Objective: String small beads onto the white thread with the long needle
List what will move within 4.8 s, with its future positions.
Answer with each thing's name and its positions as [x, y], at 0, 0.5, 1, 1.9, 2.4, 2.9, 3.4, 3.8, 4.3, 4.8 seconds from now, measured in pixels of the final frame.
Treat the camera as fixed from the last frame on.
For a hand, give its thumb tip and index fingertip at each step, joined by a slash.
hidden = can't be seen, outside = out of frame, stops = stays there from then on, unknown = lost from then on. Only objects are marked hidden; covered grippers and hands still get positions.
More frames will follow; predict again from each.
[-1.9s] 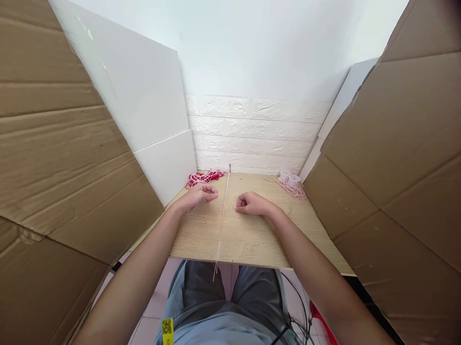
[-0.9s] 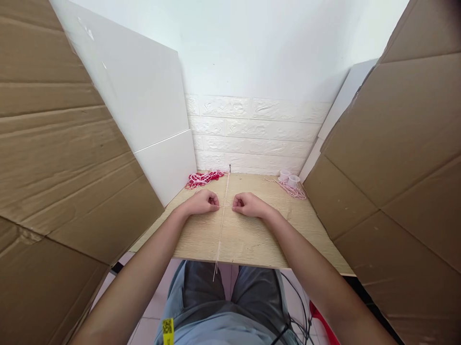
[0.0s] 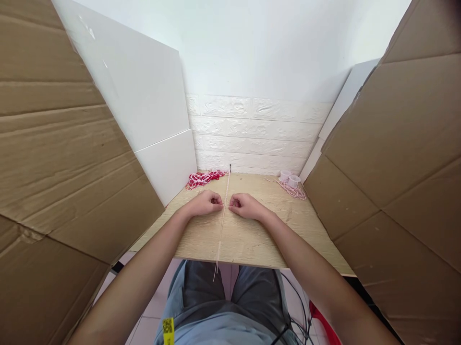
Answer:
left hand: [222, 208]/[221, 209] [221, 206]/[221, 209] [221, 206]/[221, 209] [218, 202]/[216, 206] [217, 202]/[214, 206] [216, 201]/[215, 204] [216, 201]/[211, 205] [214, 198]/[214, 201] [214, 197]/[212, 200] [214, 200]/[211, 204]
right hand: [233, 209]/[232, 208] [230, 209]/[230, 208] [229, 207]/[234, 211] [234, 206]/[237, 211] [235, 206]/[239, 210] [236, 203]/[239, 208] stops

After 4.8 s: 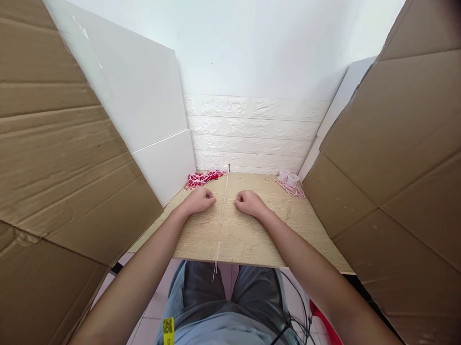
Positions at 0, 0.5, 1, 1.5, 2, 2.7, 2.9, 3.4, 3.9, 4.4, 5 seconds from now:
thin white thread: [225, 201] [225, 201] [224, 202] [224, 204] [226, 203] [226, 196] [226, 196] [227, 198] [226, 202] [231, 202] [236, 205]
left hand: [213, 200]/[210, 204] [221, 201]/[219, 199] [225, 204]/[227, 197] [227, 207]/[223, 207] [231, 202]/[227, 203] [219, 188]/[211, 196] [217, 186]/[210, 195] [218, 195]/[207, 201] [216, 196]/[210, 198] [226, 202]/[234, 199] [230, 217]/[245, 204]
right hand: [239, 202]/[240, 205] [232, 201]/[230, 203] [223, 205]/[225, 206] [225, 205]/[224, 206] [224, 208]/[228, 205] [240, 194]/[242, 192] [249, 185]/[252, 186] [242, 193]/[244, 194] [242, 207]/[244, 204] [238, 195]/[238, 192] [240, 190]/[233, 189]

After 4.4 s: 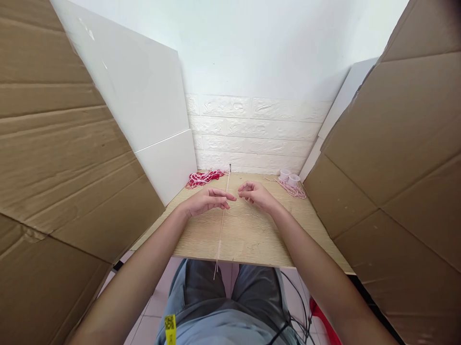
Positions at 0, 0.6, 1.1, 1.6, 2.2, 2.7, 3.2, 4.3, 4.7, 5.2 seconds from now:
thin white thread: [232, 201] [237, 205] [239, 204] [238, 204] [239, 201] [234, 201] [235, 199] [225, 202] [220, 207] [229, 209]
left hand: [227, 201]/[234, 199] [231, 217]/[245, 204] [230, 207]/[242, 198] [227, 213]/[242, 207] [226, 205]/[239, 202] [226, 198]/[236, 194] [225, 202]/[230, 202] [224, 197]/[227, 188] [226, 206]/[233, 198] [229, 211]/[235, 209]
right hand: [239, 195]/[239, 192] [241, 190]/[234, 189] [238, 193]/[233, 195] [245, 185]/[242, 186] [251, 186]/[248, 181] [238, 194]/[233, 190] [252, 181]/[246, 182] [236, 207]/[233, 210] [240, 196]/[236, 188] [234, 201]/[231, 197]

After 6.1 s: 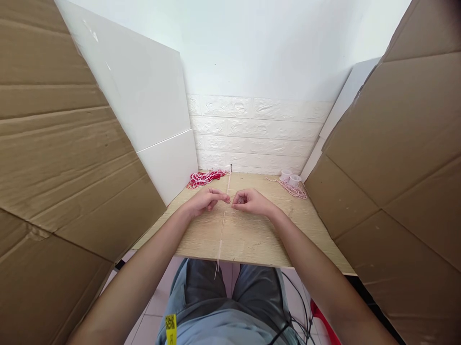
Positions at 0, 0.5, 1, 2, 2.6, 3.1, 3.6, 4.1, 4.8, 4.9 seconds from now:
left hand: [228, 197]/[230, 201] [222, 189]/[222, 193] [223, 194]/[221, 196] [223, 208]/[224, 206] [225, 211]/[224, 209] [226, 208]/[222, 209] [213, 190]/[210, 192] [212, 195]/[210, 193] [226, 209]/[224, 210] [226, 208]/[223, 208]
right hand: [233, 207]/[233, 208] [241, 221]/[244, 218] [244, 225]/[246, 223] [238, 222]/[238, 220] [234, 216]/[233, 216] [233, 215]/[233, 215] stops

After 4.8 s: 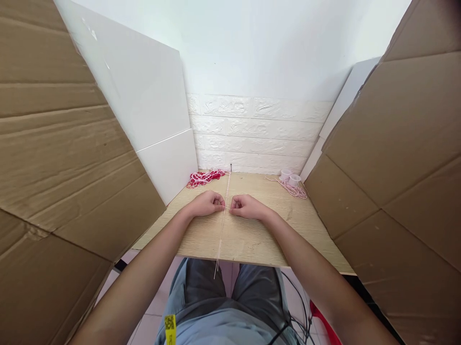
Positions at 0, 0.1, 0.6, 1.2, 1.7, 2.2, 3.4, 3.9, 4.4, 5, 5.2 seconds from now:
thin white thread: [227, 209] [227, 208] [223, 202] [227, 205] [226, 205] [224, 202] [220, 201] [224, 202] stops
left hand: [226, 209]/[224, 209] [225, 207]/[223, 207] [207, 188]/[205, 190] [224, 205]/[224, 204] [223, 202]/[221, 203] [213, 191]/[211, 192] [198, 186]/[196, 185] [215, 197]/[211, 195] [207, 196]/[209, 194] [215, 197]/[211, 195] [212, 197]/[212, 196]
right hand: [233, 212]/[233, 211] [233, 212]/[233, 211] [234, 213]/[235, 212] [233, 212]/[233, 212] [234, 211]/[233, 211] [234, 211]/[233, 211] [235, 209]/[234, 209] [233, 208]/[232, 202] [239, 209]/[238, 200] [236, 201]/[236, 199] [238, 200]/[236, 195]

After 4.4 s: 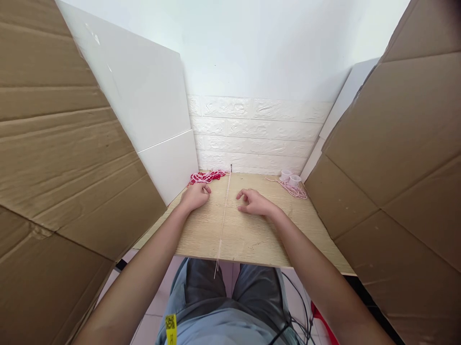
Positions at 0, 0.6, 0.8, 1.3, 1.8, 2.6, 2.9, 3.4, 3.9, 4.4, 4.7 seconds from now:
left hand: [208, 196]/[209, 194] [215, 198]/[212, 195] [213, 197]/[212, 196] [216, 200]/[215, 197] [221, 203]/[221, 205] [221, 200]/[218, 203] [224, 200]/[224, 203] [223, 200]/[224, 204] [219, 198]/[216, 204] [217, 198]/[212, 203] [218, 200]/[213, 204]
right hand: [239, 210]/[238, 200] [236, 201]/[236, 199] [238, 200]/[236, 196] [239, 205]/[234, 202] [236, 206]/[235, 205] [233, 206]/[234, 206] [228, 204]/[230, 204] [229, 204]/[232, 207] [233, 202]/[235, 207] stops

